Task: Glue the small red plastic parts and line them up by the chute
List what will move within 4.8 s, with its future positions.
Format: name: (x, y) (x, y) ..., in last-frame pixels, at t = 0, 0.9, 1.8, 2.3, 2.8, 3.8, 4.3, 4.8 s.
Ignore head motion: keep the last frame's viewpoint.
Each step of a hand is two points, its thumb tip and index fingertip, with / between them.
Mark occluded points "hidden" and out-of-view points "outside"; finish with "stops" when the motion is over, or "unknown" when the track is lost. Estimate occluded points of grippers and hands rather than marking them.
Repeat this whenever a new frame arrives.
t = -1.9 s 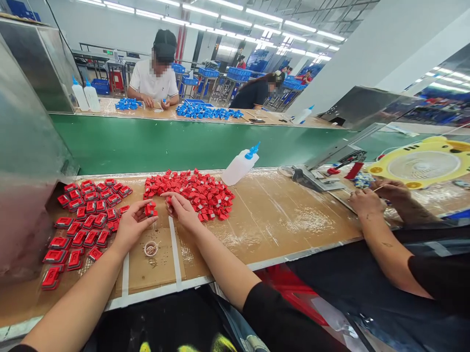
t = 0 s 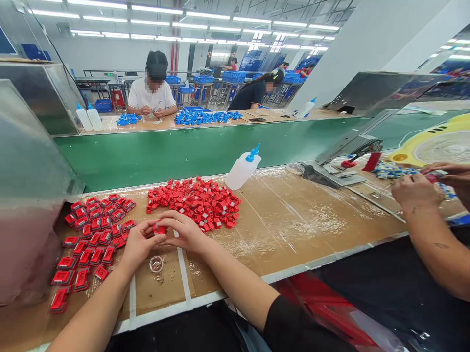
red toy car body: (159, 230) (284, 210) stops
red toy car body: hidden (147, 230) (156, 233) (152, 228) (125, 215) (147, 228) stops
small red plastic cab piece: hidden hidden hidden hidden (149, 209) (157, 223) (157, 225) (158, 227)
thin glue applicator stick: hidden (159, 259) (165, 231) (167, 232) hidden hidden hidden hidden
left hand: (165, 235)/(163, 223) (151, 231)/(149, 223) (162, 241)/(159, 218) (157, 233)/(154, 216) (140, 217)/(129, 204) (161, 235)/(159, 218) (161, 236)/(161, 219) (160, 231)/(163, 220)
right hand: (160, 246)/(156, 224) (160, 261)/(171, 262) (168, 224)/(179, 233) (169, 230)/(182, 239) (149, 225)/(153, 222) (162, 225)/(155, 217) (161, 230)/(153, 227) (161, 236)/(151, 228)

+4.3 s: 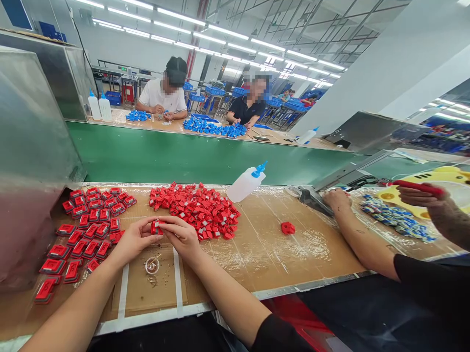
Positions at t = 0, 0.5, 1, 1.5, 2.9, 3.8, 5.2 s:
red toy car body: (156, 227) (153, 228) (159, 230) (158, 230) (284, 242) (294, 236) (294, 236)
red toy car body: hidden hidden hidden hidden (132, 233) (151, 231) (144, 220)
thin glue applicator stick: hidden hidden hidden hidden hidden (165, 232) (154, 258)
left hand: (162, 237)/(163, 219) (162, 231)/(165, 221) (167, 239)/(165, 230) (165, 239)/(165, 223) (132, 236)/(134, 232) (158, 238)/(157, 225) (152, 224)/(146, 212)
right hand: (164, 230)/(156, 225) (163, 236)/(154, 227) (155, 244)/(151, 220) (162, 244)/(154, 232) (239, 234)/(243, 230) (171, 227)/(181, 238) (155, 261)/(169, 263)

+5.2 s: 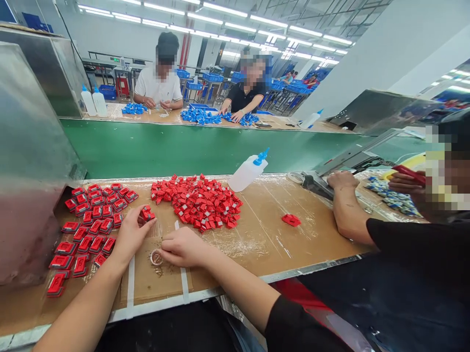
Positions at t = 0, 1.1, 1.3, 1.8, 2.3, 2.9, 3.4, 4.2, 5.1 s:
red toy car body: (146, 214) (153, 216) (155, 216) (166, 223) (164, 224) (160, 224) (260, 239) (288, 217) hidden
small red plastic cab piece: hidden (177, 205) (181, 205) (171, 221) (168, 222) (165, 224) (257, 237) (284, 215) hidden
thin glue applicator stick: (159, 250) hidden hidden hidden hidden hidden hidden (164, 246) (168, 223)
left hand: (155, 218)/(149, 206) (161, 221)/(155, 207) (162, 222)/(156, 207) (171, 233)/(168, 217) (166, 228)/(168, 220) (171, 233)/(166, 220) (119, 225)/(118, 219) (158, 228)/(157, 216) (156, 232)/(162, 218)
right hand: (160, 253)/(174, 255) (178, 203)/(174, 198) (176, 206)/(173, 199) (168, 223)/(159, 216) (158, 237)/(151, 219) (158, 245)/(152, 221) (251, 240)/(259, 231) (166, 242)/(181, 247) (173, 218)/(182, 228)

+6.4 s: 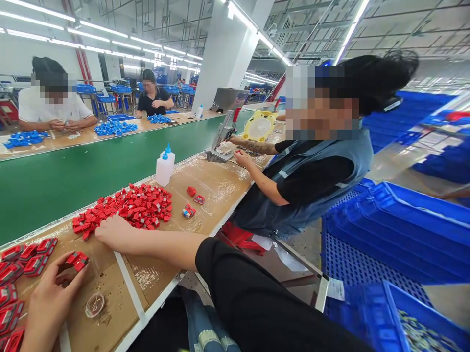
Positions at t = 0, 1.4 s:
red toy car body: (76, 261) (74, 275)
left hand: (85, 265)/(71, 254) (66, 262)/(89, 266)
right hand: (104, 235)/(103, 236) (86, 273)/(86, 262)

